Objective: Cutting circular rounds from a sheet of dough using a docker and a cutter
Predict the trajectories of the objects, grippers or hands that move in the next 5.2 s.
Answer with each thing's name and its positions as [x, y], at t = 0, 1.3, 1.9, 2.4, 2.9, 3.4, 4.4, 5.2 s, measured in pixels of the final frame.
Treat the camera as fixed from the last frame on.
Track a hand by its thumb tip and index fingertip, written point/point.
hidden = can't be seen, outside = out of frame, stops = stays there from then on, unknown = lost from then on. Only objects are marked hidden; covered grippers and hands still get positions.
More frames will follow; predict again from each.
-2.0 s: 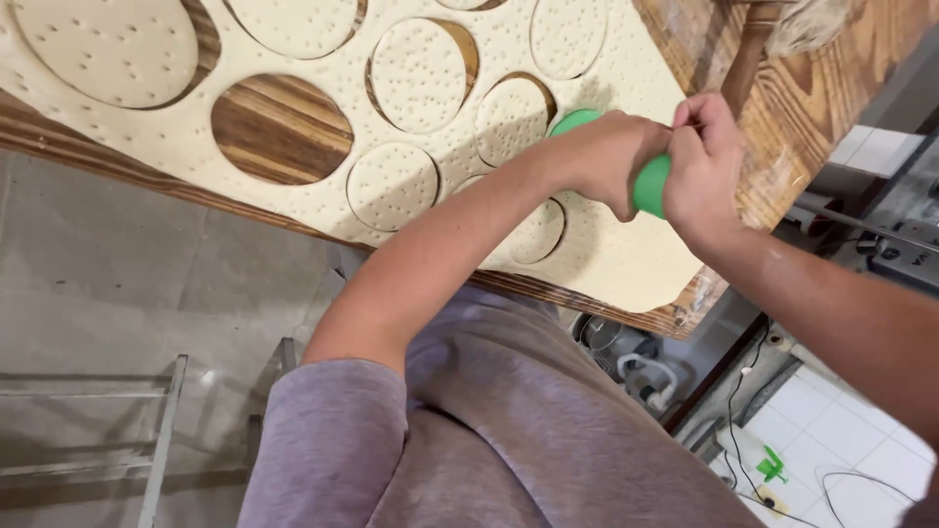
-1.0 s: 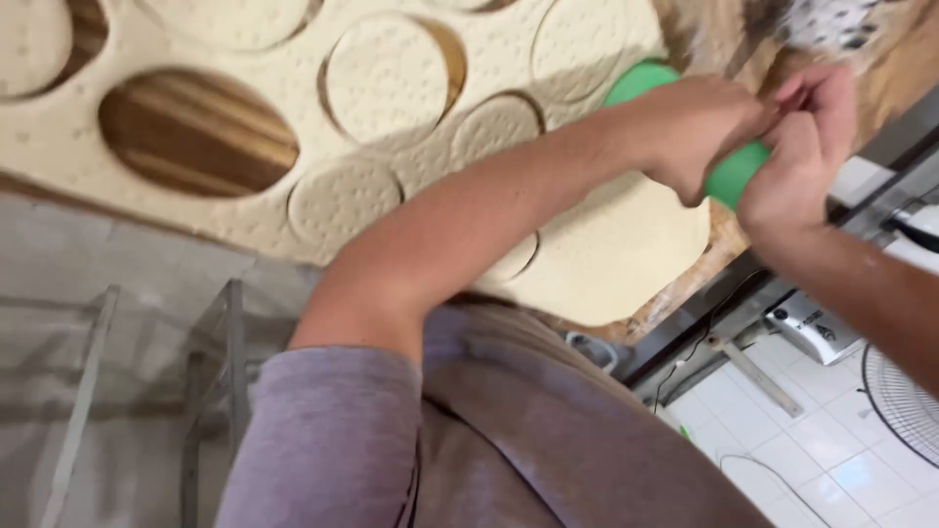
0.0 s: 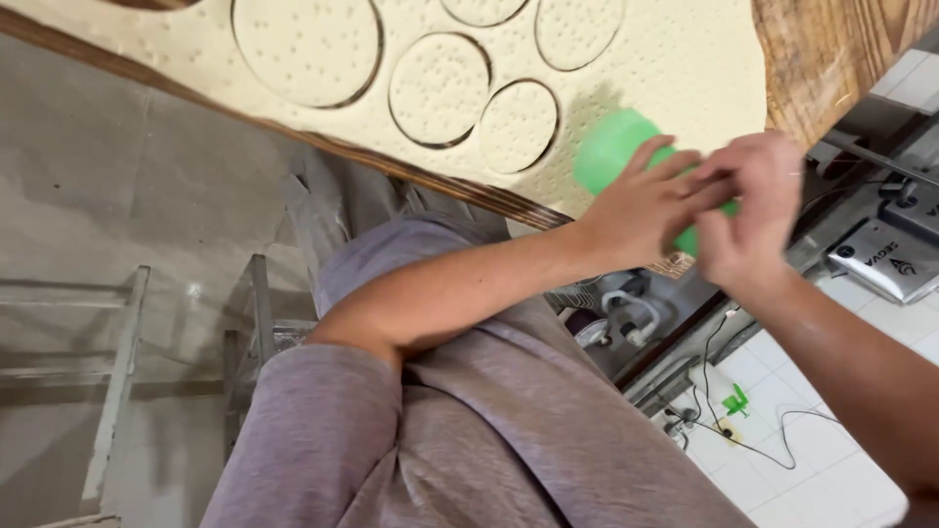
green plastic cup: [653, 183] [705, 110] [704, 88] [717, 75] outside [691, 276] [640, 221] [713, 149]
left hand: [694, 224]/[748, 183] [745, 169]/[788, 131] [695, 149]/[723, 113] [720, 128]/[768, 86] [764, 116]/outside [703, 314]/[744, 290] [689, 273]/[709, 265] [716, 199]/[745, 173]
right hand: [716, 203]/[714, 169] [769, 125]/[772, 122] [794, 80]/[801, 53] [808, 40]/[818, 12] [822, 167]/[843, 135] [763, 287]/[749, 271] [700, 248]/[698, 246] [797, 142]/[787, 143]

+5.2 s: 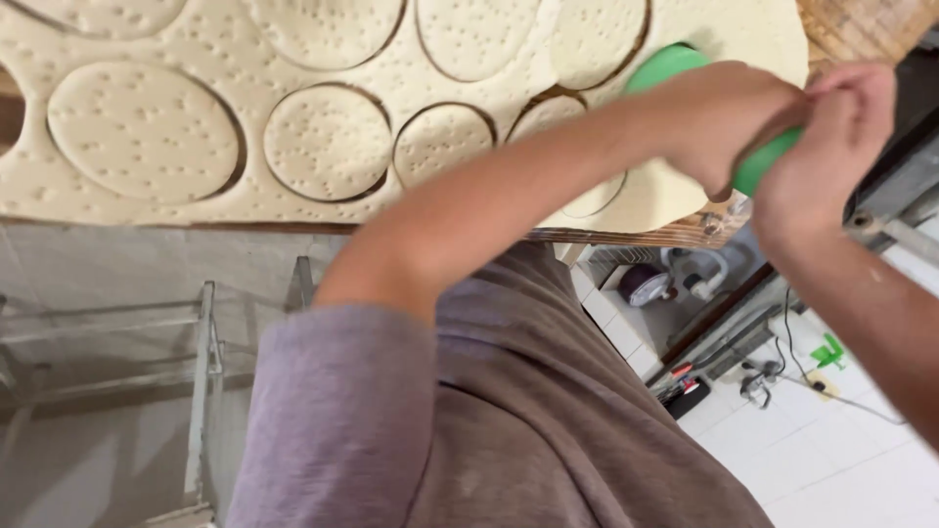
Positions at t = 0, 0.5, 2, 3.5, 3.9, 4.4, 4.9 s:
green plastic cup: [712, 125] [800, 119] hidden [702, 245] [678, 231] [671, 241] [724, 274]
left hand: [724, 184]/[759, 150] [849, 167]/[908, 150] outside [759, 271]/[758, 251] [719, 260]/[720, 233] [715, 270]/[727, 233] [760, 302]/[784, 285]
right hand: [825, 105]/[809, 109] [899, 161]/[874, 149] outside [733, 268]/[734, 255] [734, 238]/[719, 236] [724, 268]/[703, 255] [792, 286]/[773, 277]

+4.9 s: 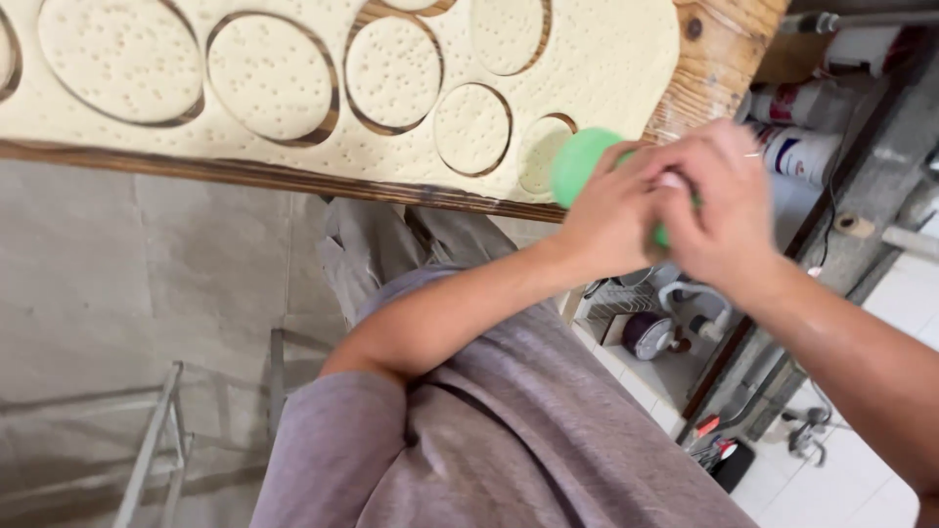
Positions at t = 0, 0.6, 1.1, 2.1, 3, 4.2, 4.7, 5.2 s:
green plastic cup: [616, 188] [613, 59] [612, 56] [710, 42] [696, 29] [403, 359] [493, 328] [484, 335]
round dough disc: hidden hidden hidden hidden hidden [668, 38] [712, 37] [676, 32]
left hand: [673, 223]/[687, 190] [684, 103]/[675, 68] [680, 94]/[674, 56] [768, 84]/[796, 50] [748, 37]/[756, 17] [398, 394]/[322, 379] [504, 344]/[426, 319] [496, 339]/[426, 321]
right hand: [677, 169]/[659, 170] [647, 46]/[648, 49] [634, 72]/[643, 77] [769, 43]/[761, 44] [730, 39]/[739, 36] [688, 35]/[691, 13] [729, 58]/[738, 7] [688, 41]/[709, 18]

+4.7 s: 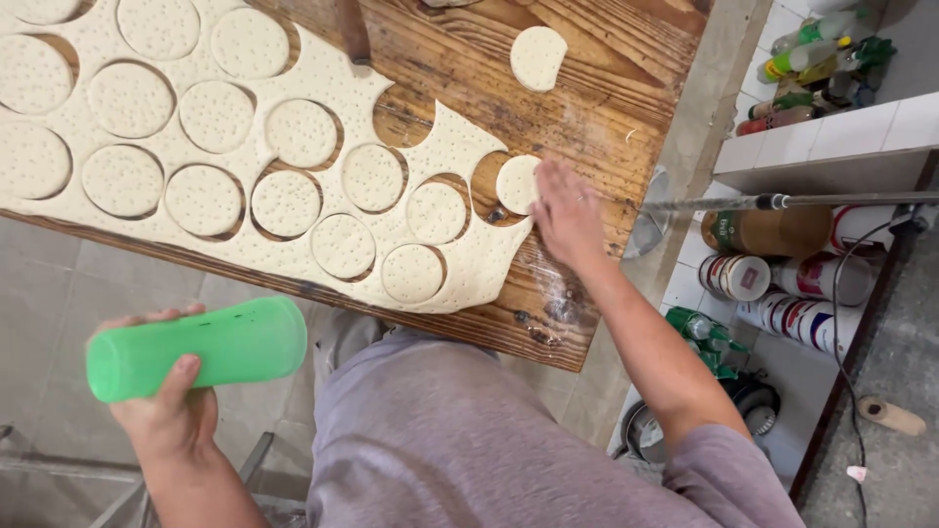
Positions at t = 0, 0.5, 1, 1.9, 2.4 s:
green plastic cup: [198, 349] [208, 363] [133, 445] outside outside
round dough disc: [521, 185] [517, 185] [539, 145] stops
left hand: [191, 359]/[132, 322] [212, 365]/[156, 335] [178, 447]/[96, 411] outside [50, 407]/[63, 412]
right hand: [535, 200]/[541, 166] [529, 191]/[543, 176] [428, 225]/[439, 186] outside/[4, 272] outside

